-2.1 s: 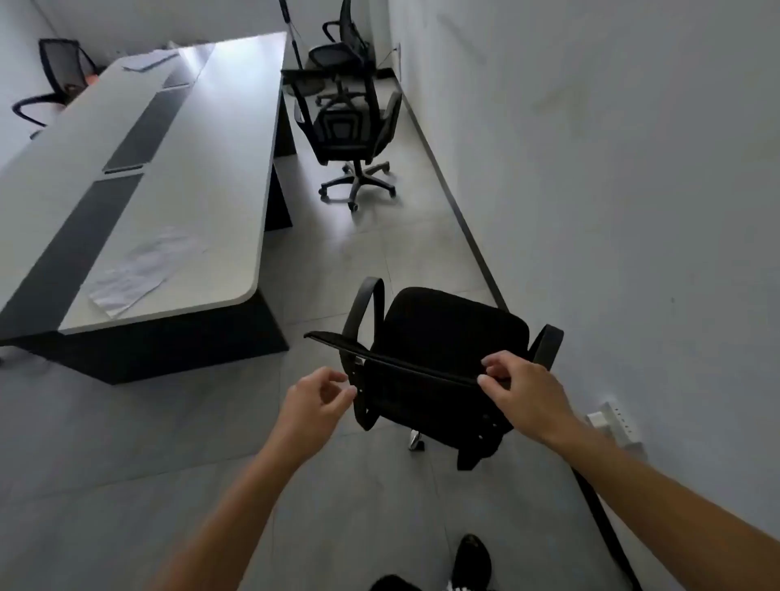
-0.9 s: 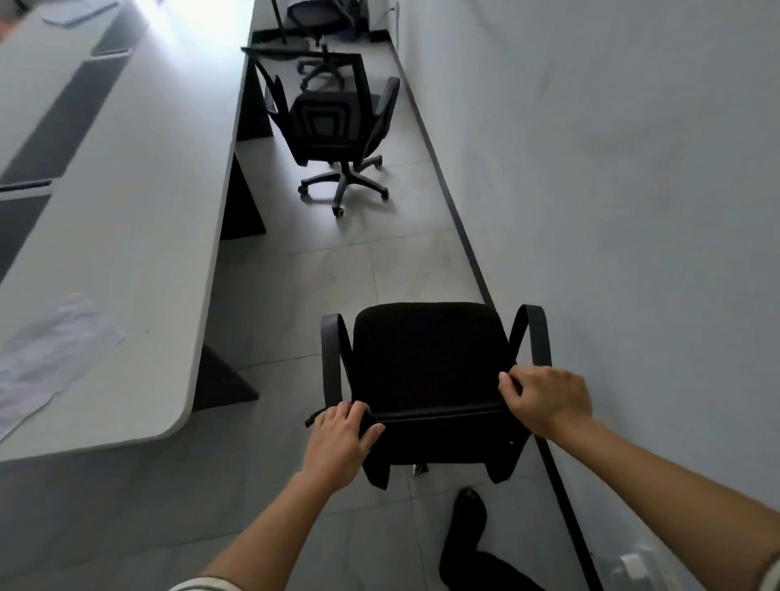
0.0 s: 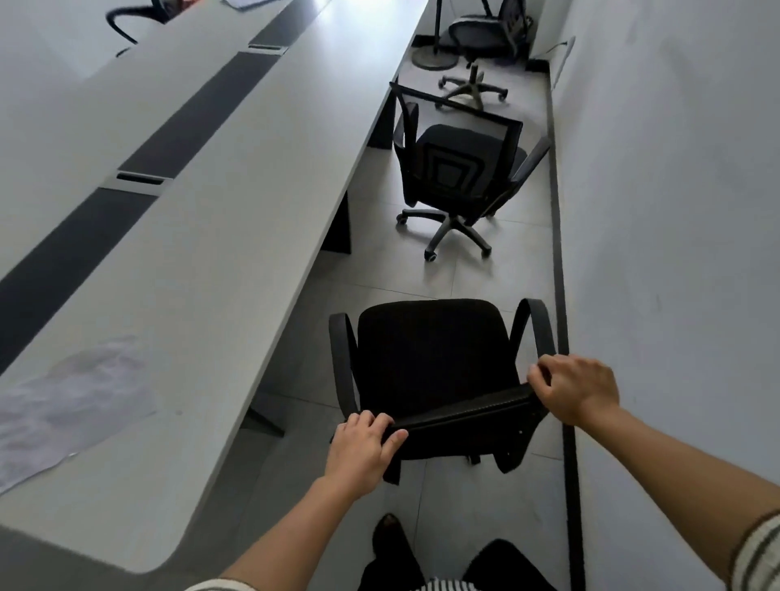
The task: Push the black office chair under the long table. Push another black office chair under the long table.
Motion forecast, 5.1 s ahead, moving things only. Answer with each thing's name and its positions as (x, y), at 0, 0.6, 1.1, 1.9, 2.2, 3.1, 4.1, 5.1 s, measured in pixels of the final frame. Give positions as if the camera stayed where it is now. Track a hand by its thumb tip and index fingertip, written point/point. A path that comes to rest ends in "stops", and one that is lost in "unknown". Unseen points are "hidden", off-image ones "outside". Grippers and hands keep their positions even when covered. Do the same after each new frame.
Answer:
black mesh office chair: (439, 380) (366, 352) (351, 342) (342, 329) (343, 318) (343, 243) stops
black mesh office chair: (461, 165) (461, 165) (461, 165) (461, 165) (461, 165) (456, 163) (443, 160) (417, 146)
left hand: (402, 430)/(390, 422) (373, 330)/(354, 348) (311, 305)/(298, 317) (323, 283)/(310, 289) (399, 208)/(392, 207) (427, 68)/(422, 68) (465, 82)/(460, 94) (424, 60)/(422, 71)
right hand: (532, 363)/(549, 382) (436, 240)/(455, 249) (378, 213)/(398, 224) (380, 198)/(381, 202) (465, 195)/(460, 196) (498, 90)/(498, 91) (527, 68)/(530, 82) (466, 38)/(468, 50)

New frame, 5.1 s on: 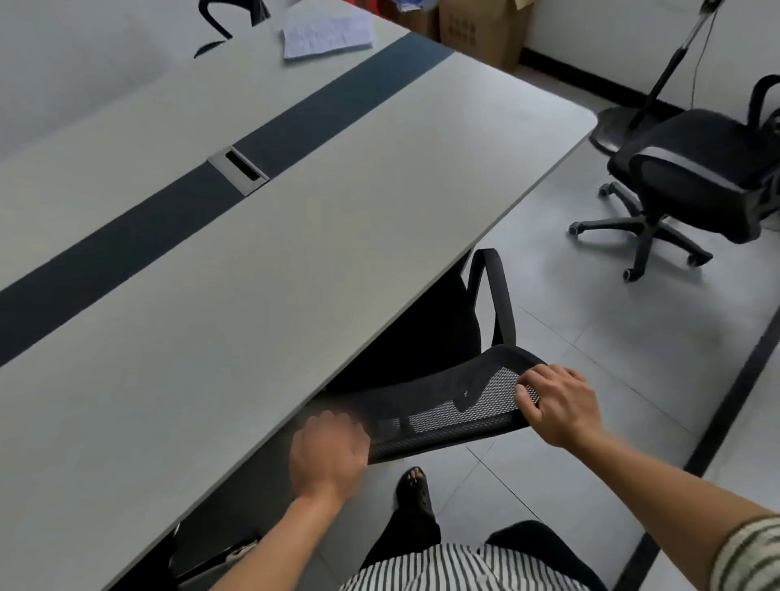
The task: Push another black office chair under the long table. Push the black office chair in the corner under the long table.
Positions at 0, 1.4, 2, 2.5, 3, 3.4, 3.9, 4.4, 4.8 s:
black mesh office chair: (433, 372) (506, 261) stops
black mesh office chair: (701, 165) (701, 165) (701, 165) (713, 169) (710, 196) (694, 183) (627, 154) (569, 137) (521, 132)
left hand: (357, 432)/(346, 447) (734, 200)/(732, 206) outside outside outside outside outside (718, 11)/(704, 34) outside/(660, 16)
right hand: (518, 386)/(524, 392) outside outside outside outside outside outside outside outside

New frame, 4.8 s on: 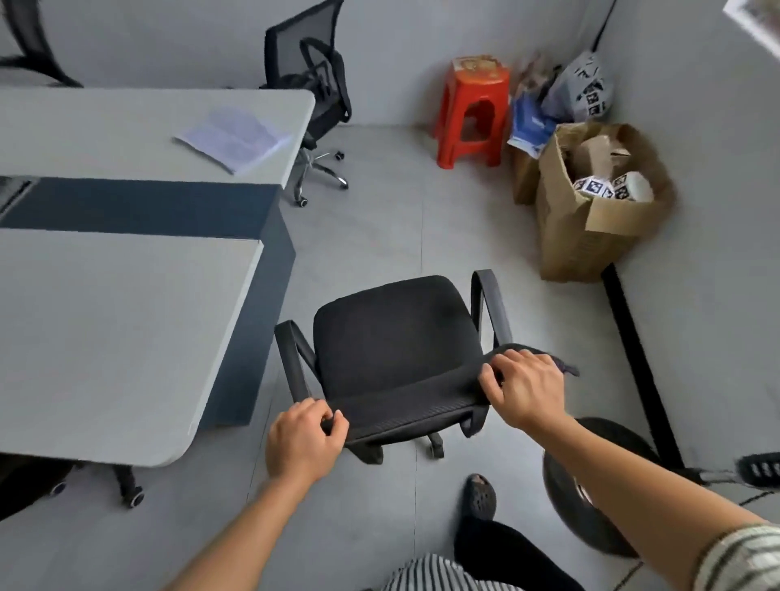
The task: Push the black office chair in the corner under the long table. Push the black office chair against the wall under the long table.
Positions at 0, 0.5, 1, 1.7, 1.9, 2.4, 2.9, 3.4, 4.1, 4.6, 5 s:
black mesh office chair: (400, 359) (362, 324) (345, 300) (330, 306) (317, 287) (317, 287) hidden hidden hidden hidden hidden
black mesh office chair: (311, 79) (311, 79) (311, 79) (311, 79) (311, 79) (311, 79) (311, 79) (311, 79) (296, 69) (292, 82) (271, 95)
left hand: (336, 413)/(327, 431) (330, 336)/(327, 358) (284, 288)/(281, 305) (335, 217)/(334, 220) (374, 176)/(380, 180) (410, 106)/(415, 111) (412, 20)/(412, 31) (370, 2)/(373, 2) (279, 21)/(278, 27) (288, 18)/(293, 17) (273, 18)/(279, 18)
right hand: (487, 364)/(500, 382) (434, 257)/(448, 271) (382, 219)/(397, 236) (417, 173)/(414, 173) (479, 158)/(474, 159) (521, 104)/(517, 104) (498, 36)/(495, 36) outside outside outside outside

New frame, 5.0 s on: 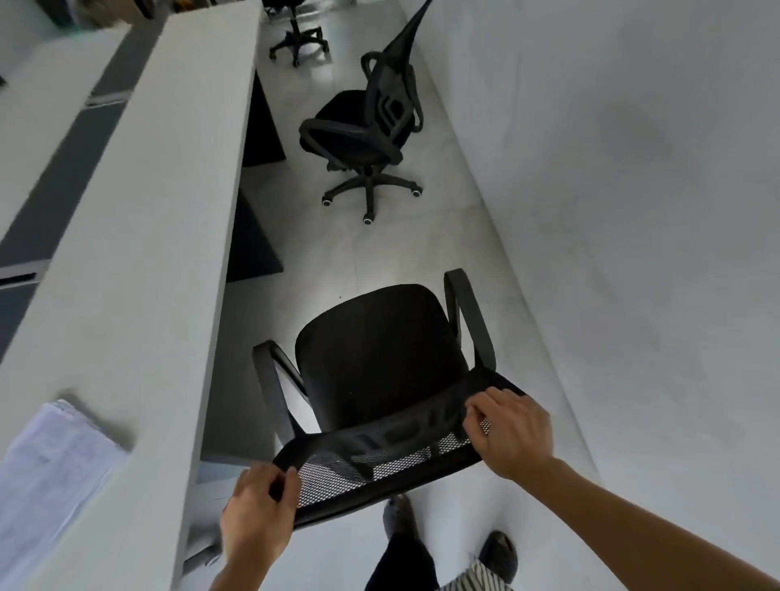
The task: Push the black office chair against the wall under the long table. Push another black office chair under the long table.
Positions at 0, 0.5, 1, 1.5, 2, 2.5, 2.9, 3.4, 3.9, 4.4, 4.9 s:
black mesh office chair: (380, 396) (340, 329) (327, 288) (298, 268) (272, 269) (269, 262) (271, 157) stops
left hand: (292, 469)/(285, 491) (282, 378)/(279, 392) (299, 312)/(299, 325) (289, 260)/(295, 269) (228, 261)/(233, 269) (229, 250)/(232, 256) (286, 182)/(281, 184) (358, 79)/(360, 79) (368, 8)/(370, 7) (394, 27)/(393, 33) (378, 27)/(380, 40)
right hand: (472, 407)/(474, 417) (413, 284)/(420, 293) (380, 207)/(391, 216) (329, 164)/(342, 172) (274, 164)/(289, 171) (266, 155)/(280, 163) (347, 121)/(347, 123) (441, 81)/(437, 80) (430, 15)/(428, 15) outside/(417, 3) (393, 8)/(399, 18)

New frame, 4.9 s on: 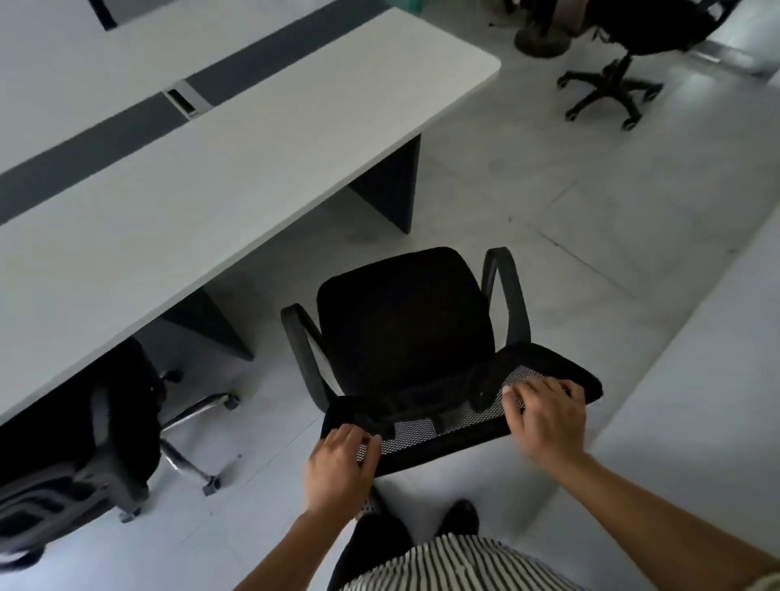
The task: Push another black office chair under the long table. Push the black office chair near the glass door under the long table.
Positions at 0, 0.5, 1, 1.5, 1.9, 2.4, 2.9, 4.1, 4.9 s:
black mesh office chair: (420, 359) (377, 305) (347, 283) (344, 286) (352, 266) stops
left hand: (379, 438)/(369, 453) (334, 339)/(323, 355) (249, 270)/(244, 288) (248, 252)/(241, 268) (263, 245)/(262, 249) (451, 142)/(456, 142) (548, 89)/(557, 84) outside outside
right hand: (511, 387)/(517, 402) (440, 288)/(455, 303) (369, 224)/(386, 240) (361, 201)/(371, 210) (372, 192)/(372, 190) (594, 210)/(590, 206) (710, 110)/(708, 105) outside outside

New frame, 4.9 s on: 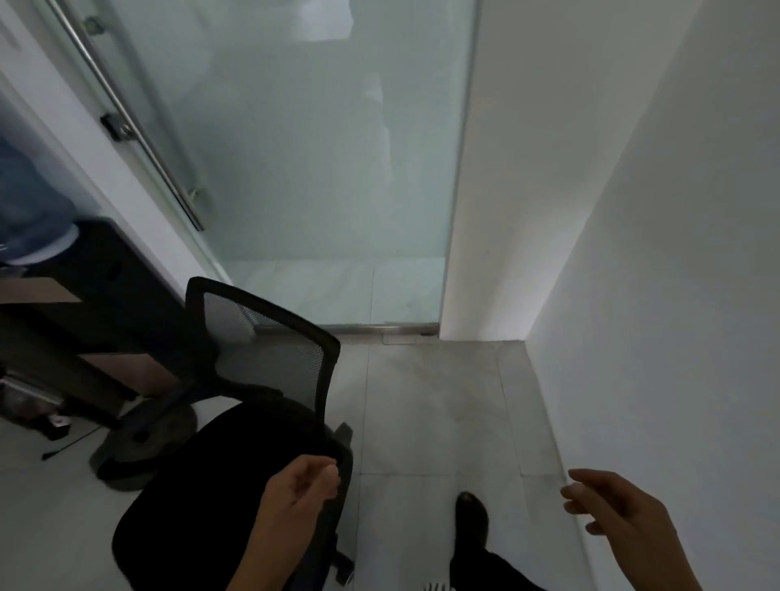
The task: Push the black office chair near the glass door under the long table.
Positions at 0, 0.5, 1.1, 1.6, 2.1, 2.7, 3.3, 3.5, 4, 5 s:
black mesh office chair: (238, 457) (238, 457) (265, 468) (261, 463) (168, 563) outside outside outside outside outside
left hand: (333, 469)/(342, 469) (294, 317)/(292, 319) (282, 307)/(274, 322) (283, 333)/(298, 346) (165, 445)/(191, 453) outside outside outside unknown
right hand: (573, 491)/(568, 482) (413, 256)/(408, 254) (261, 259)/(254, 259) (211, 304)/(223, 312) (107, 396)/(117, 398) outside outside outside unknown

